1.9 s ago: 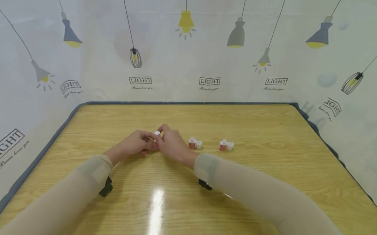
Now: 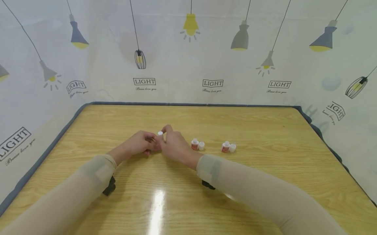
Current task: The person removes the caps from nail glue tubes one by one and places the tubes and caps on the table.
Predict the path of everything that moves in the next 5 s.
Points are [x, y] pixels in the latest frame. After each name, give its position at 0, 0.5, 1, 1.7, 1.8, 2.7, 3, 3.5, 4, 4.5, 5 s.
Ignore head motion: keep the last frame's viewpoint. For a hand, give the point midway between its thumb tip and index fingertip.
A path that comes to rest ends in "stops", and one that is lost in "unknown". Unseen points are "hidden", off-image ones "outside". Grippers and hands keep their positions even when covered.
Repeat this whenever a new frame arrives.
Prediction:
small white nail glue cap: [160, 135] [162, 130] [163, 132] [164, 132] [164, 132] [165, 132] [165, 133] [163, 135] [166, 131] [170, 135] [171, 138]
right hand: [161, 133] [162, 128] [163, 131] [164, 131] [165, 131] [165, 132] [165, 132] [164, 135] [167, 131] [171, 135] [173, 139]

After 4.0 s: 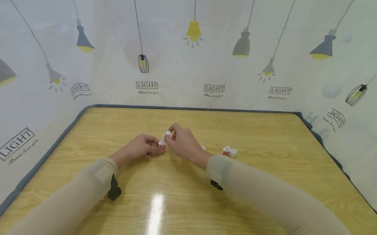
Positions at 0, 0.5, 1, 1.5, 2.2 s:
small white nail glue cap: [168, 134] [171, 138] [172, 141] [172, 142] [168, 147]
right hand: [169, 134] [173, 138] [174, 142] [173, 143] [172, 148]

